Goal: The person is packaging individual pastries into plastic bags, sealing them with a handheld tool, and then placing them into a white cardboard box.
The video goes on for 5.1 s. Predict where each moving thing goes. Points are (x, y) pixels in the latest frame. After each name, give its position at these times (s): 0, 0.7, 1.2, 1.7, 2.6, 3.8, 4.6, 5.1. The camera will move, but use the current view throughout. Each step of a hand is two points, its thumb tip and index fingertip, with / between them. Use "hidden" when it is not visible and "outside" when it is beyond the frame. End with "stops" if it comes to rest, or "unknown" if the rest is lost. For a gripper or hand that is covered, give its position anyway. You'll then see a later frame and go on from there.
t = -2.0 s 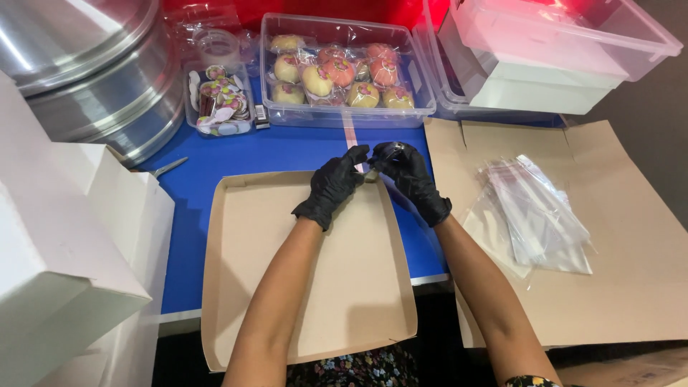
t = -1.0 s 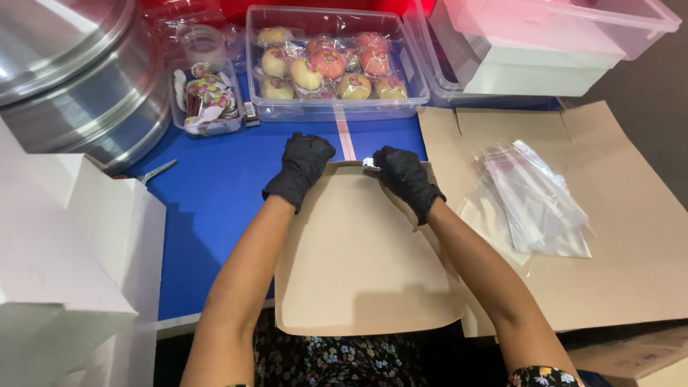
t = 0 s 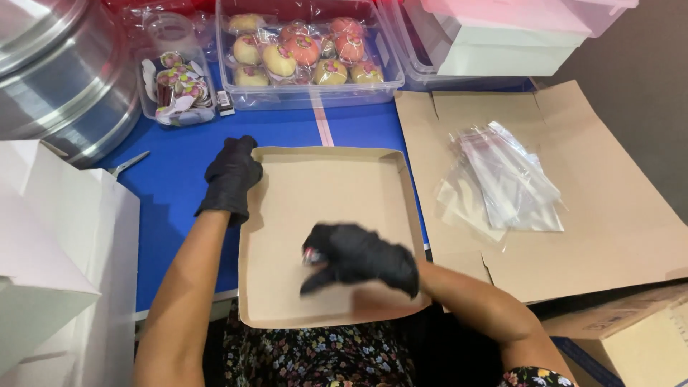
shallow cardboard box lid: (331, 231) (331, 189) outside outside hidden hidden hidden hidden
small metal stapler: (312, 255) hidden hidden hidden (438, 149) hidden hidden hidden
foldable brown cardboard box blank: (537, 204) (537, 204) (537, 204) (537, 204) (540, 202) (511, 216) (497, 203) (435, 187)
left hand: (259, 170)/(253, 144) (264, 148)/(241, 110) (376, 163)/(377, 155) (410, 164)/(392, 170) (412, 149)/(414, 150) (418, 165)/(410, 174) (418, 156)/(406, 166) (344, 121)/(331, 112)
right hand: (307, 283)/(307, 248) (293, 289)/(284, 275) (433, 17)/(436, 3) outside (415, 164)/(431, 157) (463, 183)/(465, 154) (460, 178)/(468, 152) (483, 179)/(489, 153)

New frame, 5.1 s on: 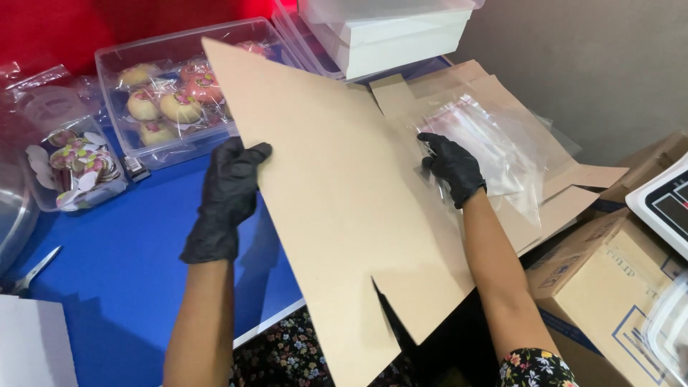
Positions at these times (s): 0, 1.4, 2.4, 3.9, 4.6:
small metal stapler: hidden (433, 129) (287, 154) (231, 174) (268, 196)
foldable brown cardboard box blank: (360, 204) (277, 281) (289, 300) (291, 289) (294, 289)
left hand: (265, 149)/(250, 144) (162, 265)/(128, 225) (194, 199)/(193, 191) (191, 178)/(185, 164) (202, 182)/(197, 176)
right hand: (422, 164)/(421, 137) (415, 132)/(427, 121) (285, 172)/(277, 149) (226, 177)/(221, 169) (249, 207)/(249, 209)

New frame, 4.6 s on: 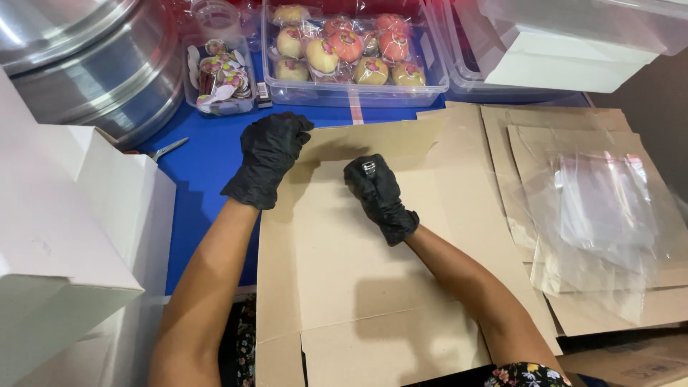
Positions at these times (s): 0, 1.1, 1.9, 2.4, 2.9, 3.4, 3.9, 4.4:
small metal stapler: (369, 168) (354, 109) (351, 110) (342, 108) (345, 107) (343, 109) (445, 71) (444, 116)
foldable brown cardboard box blank: (376, 263) (372, 260) (373, 259) (374, 257) (374, 255) (372, 255) (359, 245) (347, 240)
left hand: (313, 132)/(309, 125) (317, 135)/(307, 114) (328, 139)/(313, 104) (330, 145)/(314, 99) (344, 125)/(327, 95) (333, 120)/(330, 93) (284, 131)/(308, 119) (389, 133)/(395, 113)
right hand: (348, 171)/(345, 173) (335, 118)/(345, 90) (332, 124)/(333, 115) (321, 125)/(329, 120) (319, 122)/(328, 122) (324, 121)/(329, 117) (433, 106)/(445, 62) (424, 134)/(427, 128)

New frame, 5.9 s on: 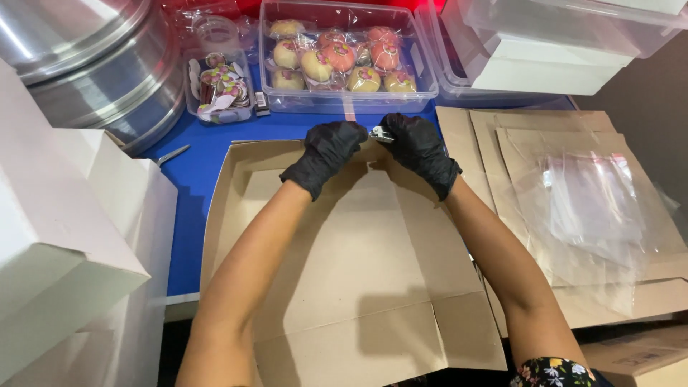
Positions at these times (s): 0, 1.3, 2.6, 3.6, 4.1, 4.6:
small metal stapler: (382, 134) (426, 114) (395, 123) (400, 118) (450, 92) (476, 110)
foldable brown cardboard box blank: (339, 258) (333, 259) (332, 255) (334, 255) (336, 235) (330, 234)
left hand: (361, 145)/(355, 148) (371, 144)/(367, 132) (369, 138)/(365, 144) (394, 134)/(386, 108) (341, 104)/(355, 83) (258, 75)/(254, 66)
right hand: (380, 138)/(386, 129) (401, 115)/(402, 110) (383, 135)/(386, 121) (383, 128)/(391, 121) (444, 88)/(449, 83) (462, 120)/(458, 122)

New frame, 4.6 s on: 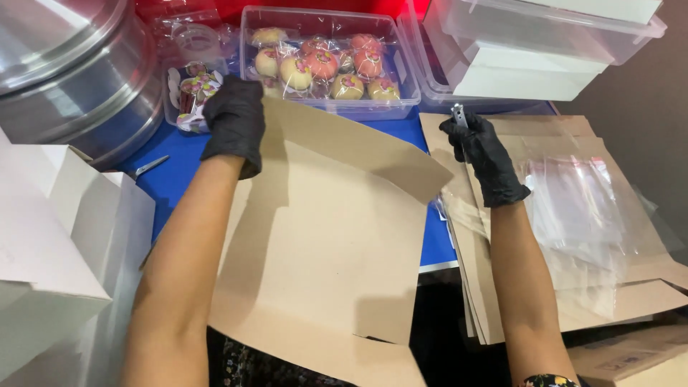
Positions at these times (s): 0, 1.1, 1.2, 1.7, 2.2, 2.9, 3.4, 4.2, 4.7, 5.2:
small metal stapler: (460, 117) (388, 178) (385, 171) (342, 113) (326, 145) (275, 91) (307, 143) (303, 139) (340, 116) (337, 116)
foldable brown cardboard box blank: (317, 242) (290, 274) (288, 273) (333, 267) (326, 274) (310, 219) (342, 254) (346, 253) (355, 243) (355, 244)
left hand: (241, 82)/(236, 73) (337, 156)/(348, 157) (335, 149)/(346, 147) (336, 117)/(331, 104) (321, 141)/(310, 142) (258, 92)/(257, 89) (264, 133)/(261, 133) (285, 136)/(277, 131) (282, 140)/(275, 136) (284, 142)/(276, 138)
right hand: (446, 126)/(443, 129) (378, 200)/(385, 184) (369, 193)/(377, 179) (343, 131)/(346, 119) (337, 157)/(331, 138) (289, 105)/(287, 90) (309, 154)/(309, 136) (307, 145)/(309, 133) (326, 97)/(320, 111) (334, 105)/(323, 109)

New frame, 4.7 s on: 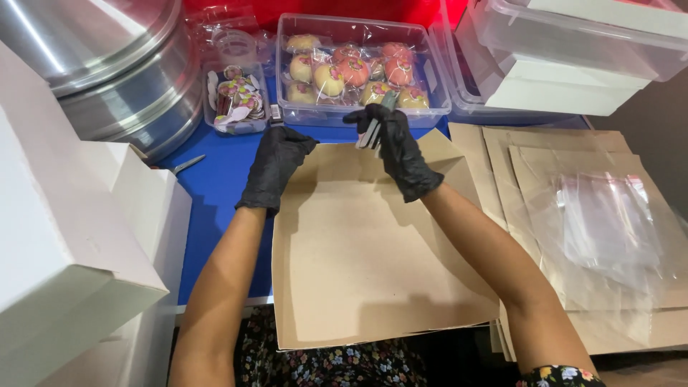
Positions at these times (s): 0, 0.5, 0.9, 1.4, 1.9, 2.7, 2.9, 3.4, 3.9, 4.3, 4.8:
small metal stapler: (376, 120) (374, 120) (350, 124) (332, 132) (330, 131) (331, 134) (330, 133) (394, 97) (446, 138) (424, 146) (435, 126)
left hand: (316, 141)/(309, 137) (318, 143)/(310, 139) (318, 140)/(309, 140) (318, 141)/(311, 139) (314, 148)/(309, 140) (331, 159)/(319, 144) (332, 151)/(321, 143) (323, 158)/(316, 142) (375, 149)/(378, 138) (398, 155)/(393, 143) (388, 154)/(396, 149)
right hand: (364, 101)/(356, 114) (371, 110)/(360, 113) (333, 142)/(335, 125) (317, 154)/(322, 147) (314, 150)/(322, 146) (317, 148)/(321, 140) (320, 143)/(325, 138) (377, 94)/(377, 95) (433, 150)/(439, 137) (420, 150)/(423, 143) (427, 130)/(433, 134)

